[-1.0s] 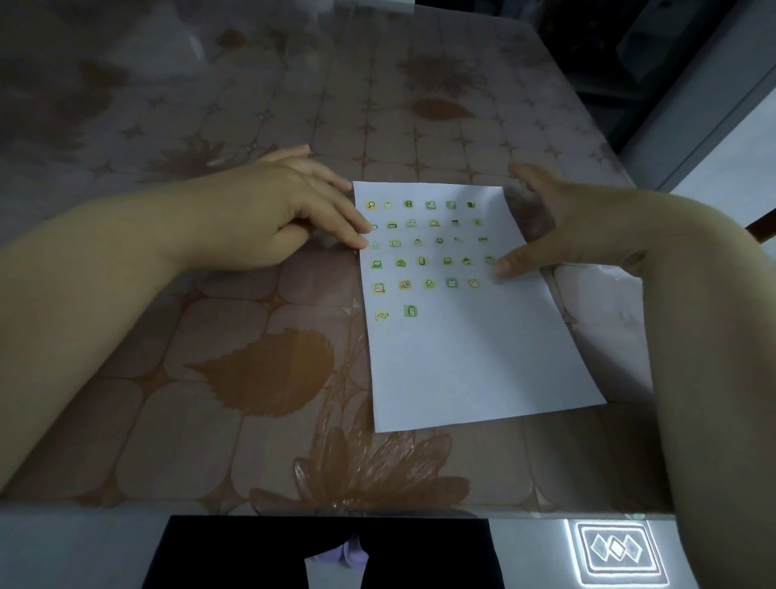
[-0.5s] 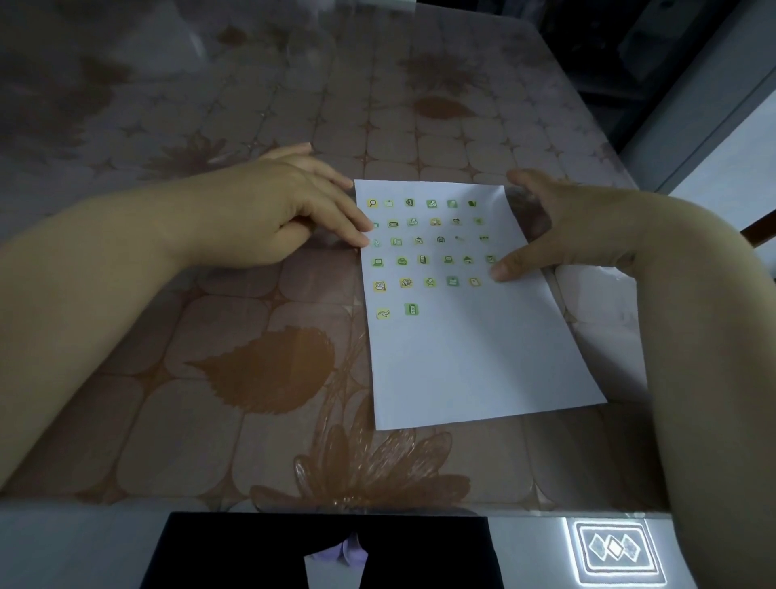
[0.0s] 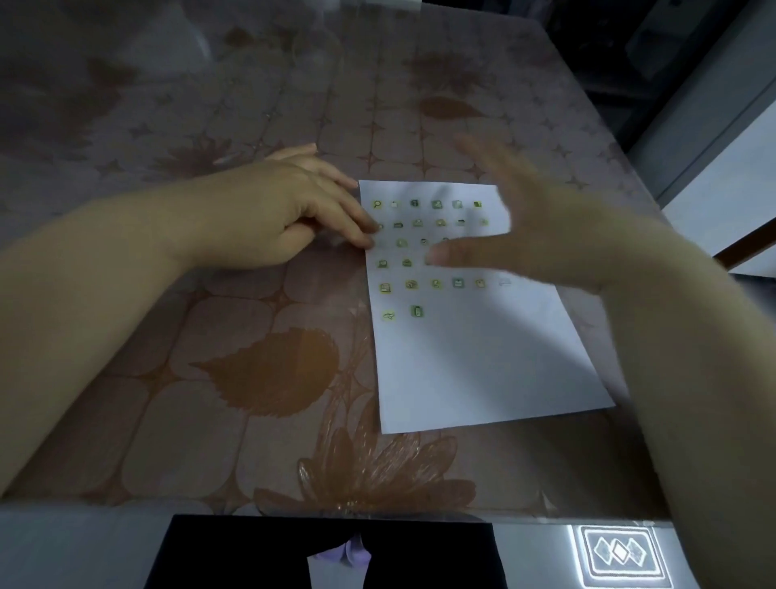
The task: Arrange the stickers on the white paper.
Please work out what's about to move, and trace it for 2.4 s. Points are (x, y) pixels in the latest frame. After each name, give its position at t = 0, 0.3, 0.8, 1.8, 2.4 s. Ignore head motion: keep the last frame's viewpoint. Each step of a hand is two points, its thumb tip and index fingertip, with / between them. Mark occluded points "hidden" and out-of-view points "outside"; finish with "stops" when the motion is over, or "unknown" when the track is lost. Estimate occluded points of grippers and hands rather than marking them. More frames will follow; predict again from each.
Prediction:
right hand: (421, 261)/(451, 130) (358, 319)/(383, 171) (388, 277)/(421, 152) (386, 294)/(411, 154) (403, 299)/(436, 166)

